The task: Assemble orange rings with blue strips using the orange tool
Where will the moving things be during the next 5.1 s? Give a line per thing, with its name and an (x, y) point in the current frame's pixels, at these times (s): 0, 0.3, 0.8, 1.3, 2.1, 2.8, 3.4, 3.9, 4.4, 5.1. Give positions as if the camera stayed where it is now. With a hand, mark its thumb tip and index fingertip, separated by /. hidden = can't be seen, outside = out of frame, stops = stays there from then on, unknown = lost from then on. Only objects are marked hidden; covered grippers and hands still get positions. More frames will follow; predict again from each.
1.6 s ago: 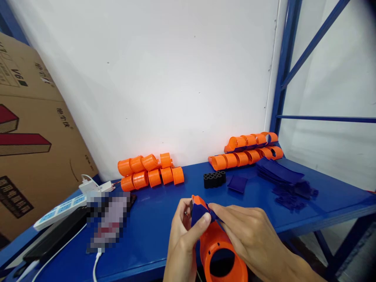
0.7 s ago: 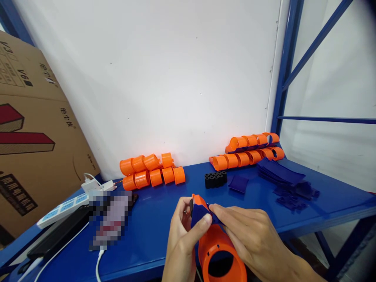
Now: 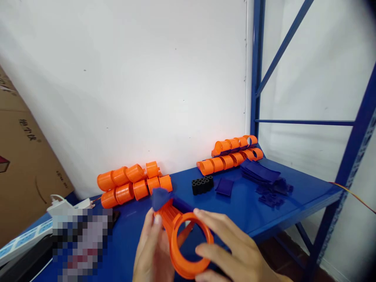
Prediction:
orange tape dispenser with blue cover: (183, 235) (184, 218) (189, 199) (209, 142) (208, 151) stops
orange ring dispenser body: (166, 183) (166, 183) (166, 183) (166, 183) (166, 183) (162, 185) (164, 231) (166, 234) (168, 244) (180, 246)
left hand: (164, 212)/(165, 200) (180, 207)/(165, 198) (178, 207)/(166, 194) (174, 206)/(173, 206) (176, 209)/(178, 212) (174, 211)/(177, 213) (155, 211)/(162, 209) (156, 210)/(164, 217) (158, 209)/(171, 223) (170, 207)/(186, 229)
right hand: (199, 264)/(200, 255) (203, 243)/(202, 225) (203, 218)/(210, 211) (213, 138)/(217, 137) (209, 144)/(214, 147) (169, 193)/(164, 180) (180, 245)/(159, 228) (194, 230)/(193, 220) (198, 198)/(196, 198) (198, 190)/(198, 196)

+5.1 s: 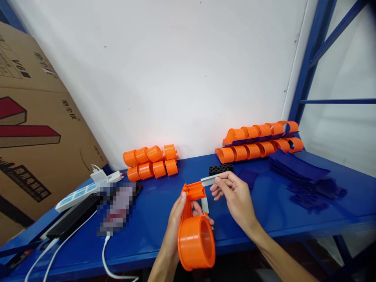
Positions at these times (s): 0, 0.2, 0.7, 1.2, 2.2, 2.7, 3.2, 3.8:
orange ring dispenser body: (195, 233) (196, 234) (197, 235) (199, 238) (201, 238) (201, 232) (199, 235) (204, 241)
silver metal blade: (210, 179) (211, 180) (210, 180) (208, 182) (193, 183) (194, 182) (195, 182) (197, 184)
black plastic roller: hidden hidden hidden hidden hidden (232, 165) (222, 173) (197, 190)
left hand: (186, 189)/(201, 213) (187, 191)/(202, 212) (187, 191)/(200, 202) (190, 193)/(201, 196) (191, 194)/(202, 202) (190, 190)/(200, 210) (190, 193)/(199, 197) (196, 196)/(201, 194)
right hand: (216, 177)/(216, 183) (217, 177)/(216, 182) (217, 180)/(216, 185) (215, 182)/(214, 188) (211, 199)/(200, 185) (233, 168)/(230, 165) (226, 173)/(233, 174) (207, 193)/(207, 194)

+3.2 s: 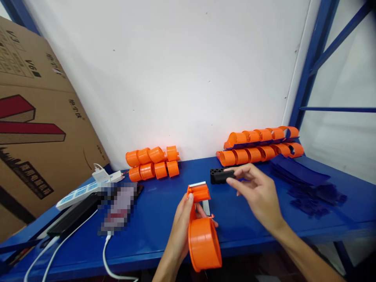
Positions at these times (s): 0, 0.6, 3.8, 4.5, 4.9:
orange ring dispenser body: (203, 235) (205, 241) hidden (206, 223) (207, 234)
black plastic roller: (224, 175) (200, 191) hidden (194, 191) (198, 194)
small blue side cap: hidden hidden hidden (282, 185) (246, 188)
right hand: (229, 176)/(235, 177) (209, 195)/(209, 196) (300, 182)/(291, 176) (281, 180)/(282, 185) (247, 185)/(241, 173)

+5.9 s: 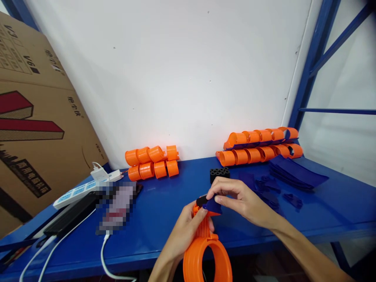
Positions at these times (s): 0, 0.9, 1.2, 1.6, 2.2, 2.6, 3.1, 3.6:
orange ring dispenser body: (206, 251) (200, 237) (179, 214) (194, 221) (204, 235) (208, 236) (213, 232) (211, 235)
black plastic roller: (201, 201) (175, 193) (168, 190) hidden hidden hidden hidden hidden
small blue side cap: (213, 205) (188, 188) (183, 188) (178, 187) (186, 193) (184, 203) (189, 203) (186, 205)
curved blue cover strip: (247, 179) (247, 179) (247, 179) (247, 179) (237, 191) (227, 205) (225, 202) (222, 208)
left hand: (208, 204)/(214, 208) (193, 193)/(196, 191) (171, 188)/(178, 187) (187, 190)/(191, 193) (189, 191)/(193, 192) (191, 198)/(188, 187) stops
right hand: (212, 198)/(208, 202) (222, 181)/(216, 186) (230, 187)/(229, 194) (263, 175)/(264, 179) unknown

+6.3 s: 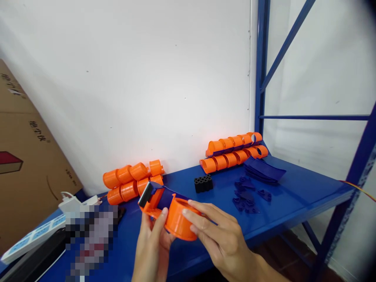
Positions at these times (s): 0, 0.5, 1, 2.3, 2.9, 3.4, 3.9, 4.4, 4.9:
orange ring dispenser body: (175, 215) (174, 192) (190, 169) (199, 169) stops
orange ring dispenser body: (156, 168) (156, 168) (156, 168) (150, 171) (162, 239) (166, 233) (175, 246) (181, 252) (190, 255)
black plastic roller: (146, 195) (159, 170) hidden hidden hidden hidden hidden hidden hidden
small blue side cap: (155, 186) (165, 169) hidden hidden hidden hidden hidden hidden hidden
curved blue cover strip: (167, 197) (174, 211) (190, 179) hidden hidden hidden hidden hidden hidden
silver metal blade: hidden hidden hidden hidden hidden hidden (191, 218) (202, 191) (199, 194)
left hand: (166, 207)/(158, 195) (150, 203)/(146, 192) (173, 205)/(167, 198) (179, 211)/(182, 210) (155, 206)/(163, 206) (155, 209)/(164, 207) (166, 208)/(173, 218) (174, 207)/(185, 217) (182, 209)/(192, 221)
right hand: (197, 228)/(183, 213) (180, 194)/(181, 183) (187, 162)/(191, 163) (152, 174)/(149, 167) (187, 249)/(154, 237) (210, 211)/(208, 212) (194, 224)/(193, 218) (205, 185)/(206, 193) (205, 188)/(205, 194)

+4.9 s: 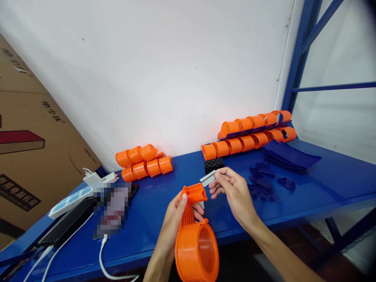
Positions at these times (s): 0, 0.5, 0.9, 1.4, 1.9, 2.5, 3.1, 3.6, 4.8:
orange ring dispenser body: (196, 243) (204, 242) (203, 238) (205, 240) (205, 236) (201, 241) (196, 237) (194, 244) (199, 236)
silver metal blade: (209, 178) (209, 179) (207, 179) (205, 182) (196, 179) (190, 184) (188, 183) (190, 186) (182, 183)
black plastic roller: hidden hidden hidden hidden hidden hidden hidden (227, 164) (184, 187)
left hand: (190, 191)/(199, 203) (192, 193)/(199, 194) (191, 192)/(196, 196) (194, 194)/(197, 201) (189, 190)/(196, 205) (189, 192)/(196, 203) (188, 189)/(194, 200) stops
right hand: (216, 172)/(214, 178) (218, 174)/(216, 179) (215, 179)/(214, 184) (213, 183)/(213, 189) (213, 187)/(204, 178) (207, 193)/(196, 186) (225, 166)/(223, 161) (223, 169)/(226, 168) (272, 171)/(272, 172)

